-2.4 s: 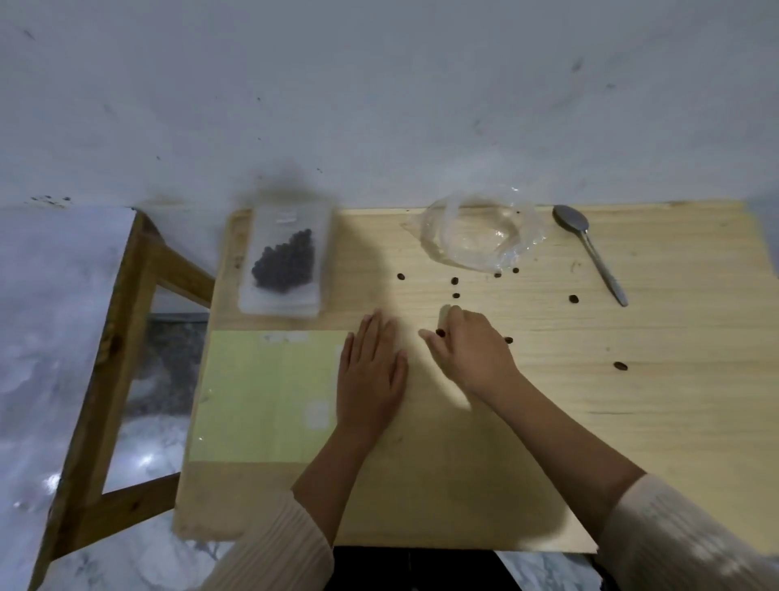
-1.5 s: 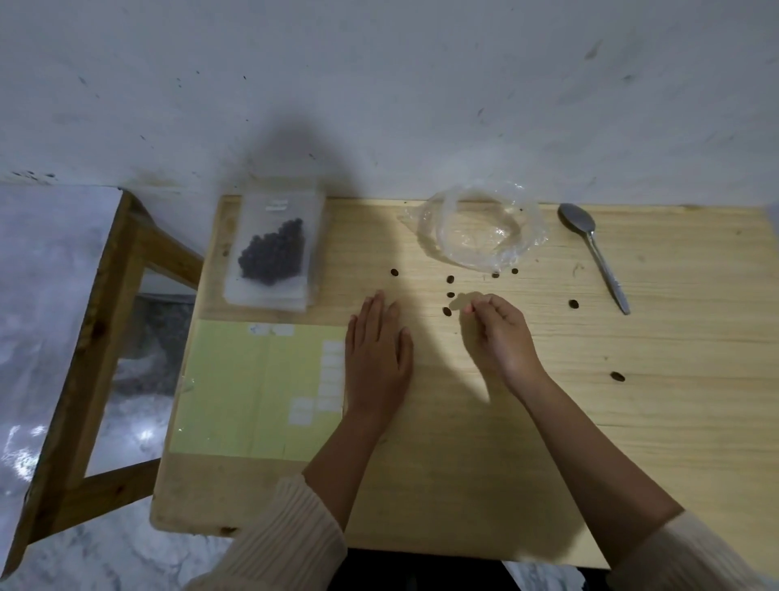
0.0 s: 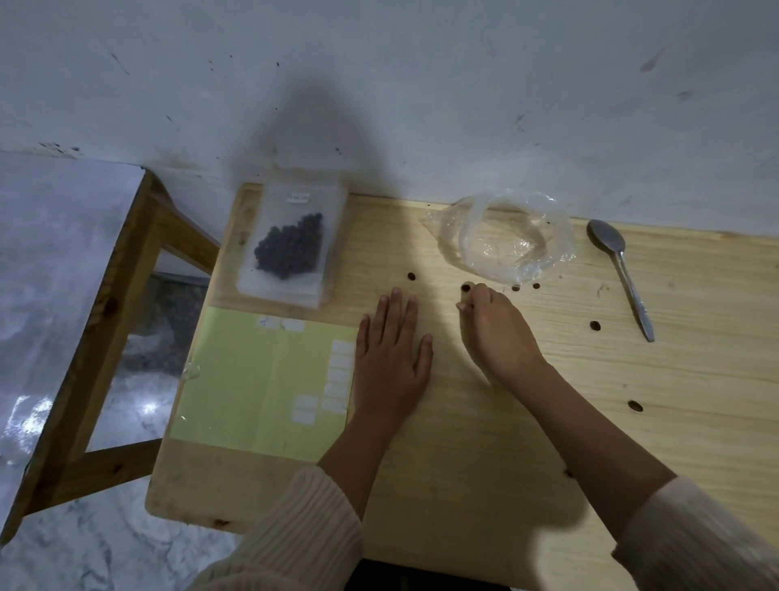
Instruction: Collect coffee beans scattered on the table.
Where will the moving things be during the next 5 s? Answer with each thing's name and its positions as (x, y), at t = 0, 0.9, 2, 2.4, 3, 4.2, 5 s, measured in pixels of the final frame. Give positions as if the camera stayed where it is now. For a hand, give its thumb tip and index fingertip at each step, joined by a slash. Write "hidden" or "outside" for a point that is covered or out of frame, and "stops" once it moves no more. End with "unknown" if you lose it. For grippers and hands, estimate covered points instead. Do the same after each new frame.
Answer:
coffee bean: (465, 288) (465, 288) (465, 288) (465, 288) (465, 288) (482, 288) hidden
left hand: (423, 336)/(408, 297) (385, 336)/(371, 300) (386, 336)/(372, 299) (386, 337)/(373, 300) (395, 330)/(379, 300) (419, 327)/(386, 289) (466, 326)/(440, 286)
right hand: (464, 300)/(470, 302) (432, 284)/(431, 298) (405, 263)/(416, 264) (416, 274)/(422, 295) (467, 328)/(482, 332) (473, 286)/(480, 292) (503, 282)/(523, 297)

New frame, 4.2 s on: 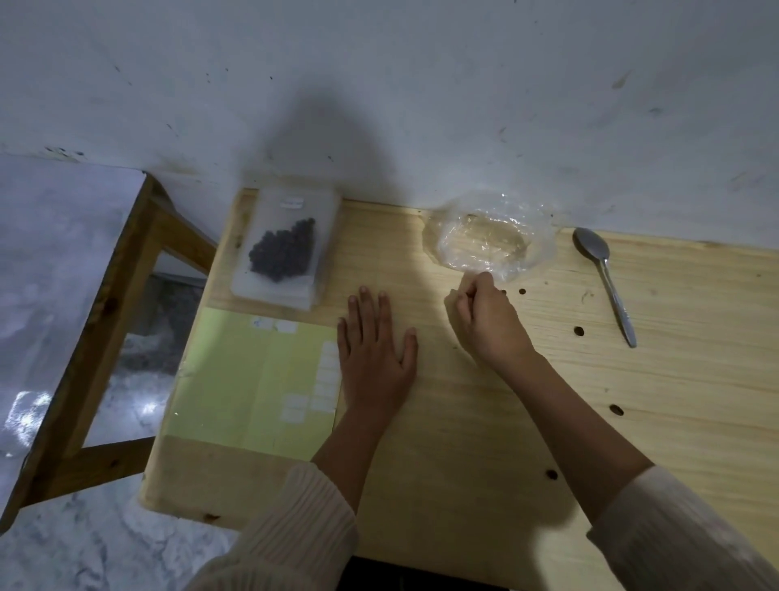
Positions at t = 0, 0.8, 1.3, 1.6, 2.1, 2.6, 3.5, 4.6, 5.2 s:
left hand: (407, 330)/(377, 292) (453, 329)/(429, 290) (452, 331)/(429, 292) (453, 331)/(429, 293) (451, 332)/(429, 295) (450, 333)/(429, 296) (465, 341)/(437, 309) (475, 355)/(442, 321) (479, 377)/(453, 331)
right hand: (459, 290)/(467, 297) (490, 287)/(509, 302) (518, 287)/(520, 303) (537, 301)/(521, 307) (514, 277)/(525, 294) (533, 289)/(534, 310) (585, 325)/(590, 332) (672, 406)/(675, 446) (616, 414)/(623, 399)

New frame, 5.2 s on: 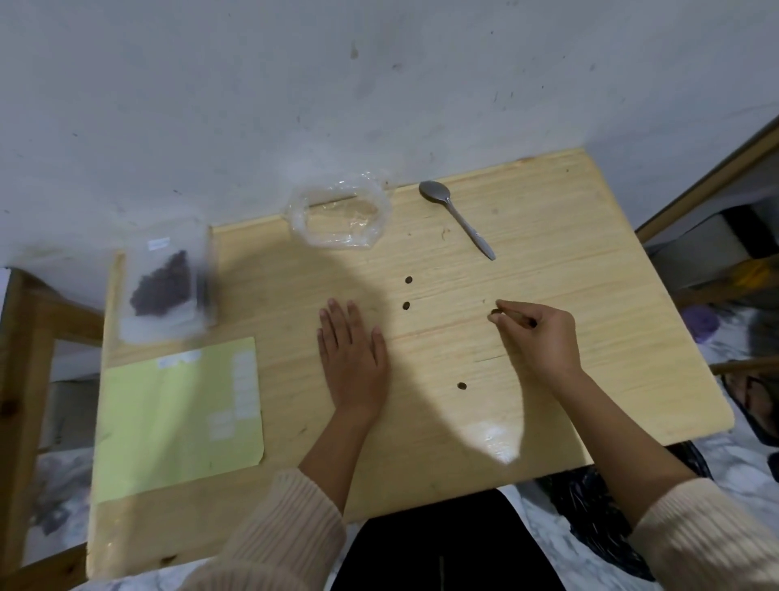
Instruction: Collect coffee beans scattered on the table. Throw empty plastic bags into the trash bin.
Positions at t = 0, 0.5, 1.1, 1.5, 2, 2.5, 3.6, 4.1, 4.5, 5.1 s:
left hand: (374, 330)/(346, 303) (374, 329)/(346, 301) (372, 339)/(349, 309) (372, 338)/(349, 307) (372, 338)/(348, 307) (372, 338)/(351, 310) (372, 340)/(351, 310) (372, 342)/(350, 316) (398, 393)/(372, 365) (407, 406)/(381, 381)
right hand: (493, 315)/(497, 302) (488, 302)/(486, 306) (436, 281)/(427, 295) (405, 284)/(409, 268) (404, 281)/(404, 283) (430, 302)/(432, 299) (399, 303)/(406, 311) (463, 324)/(462, 339) (468, 359)/(482, 382) (458, 384)/(460, 393)

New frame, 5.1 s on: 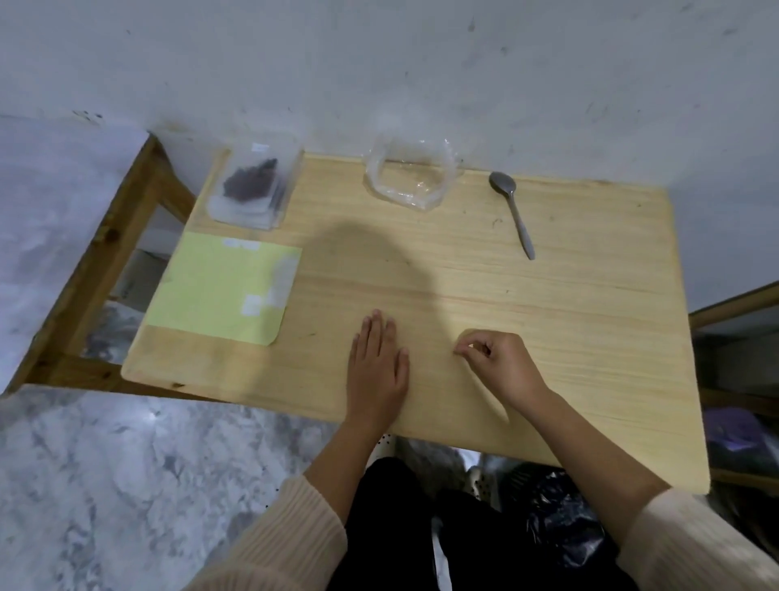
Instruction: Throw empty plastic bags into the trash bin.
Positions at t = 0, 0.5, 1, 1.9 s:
clear plastic bag: (411, 171) (411, 171) (453, 196) outside
left hand: (403, 350)/(390, 325) (384, 184)/(388, 177) (418, 181)/(424, 171) outside
right hand: (454, 349)/(452, 356) (505, 288)/(499, 298) (547, 293)/(539, 298) outside

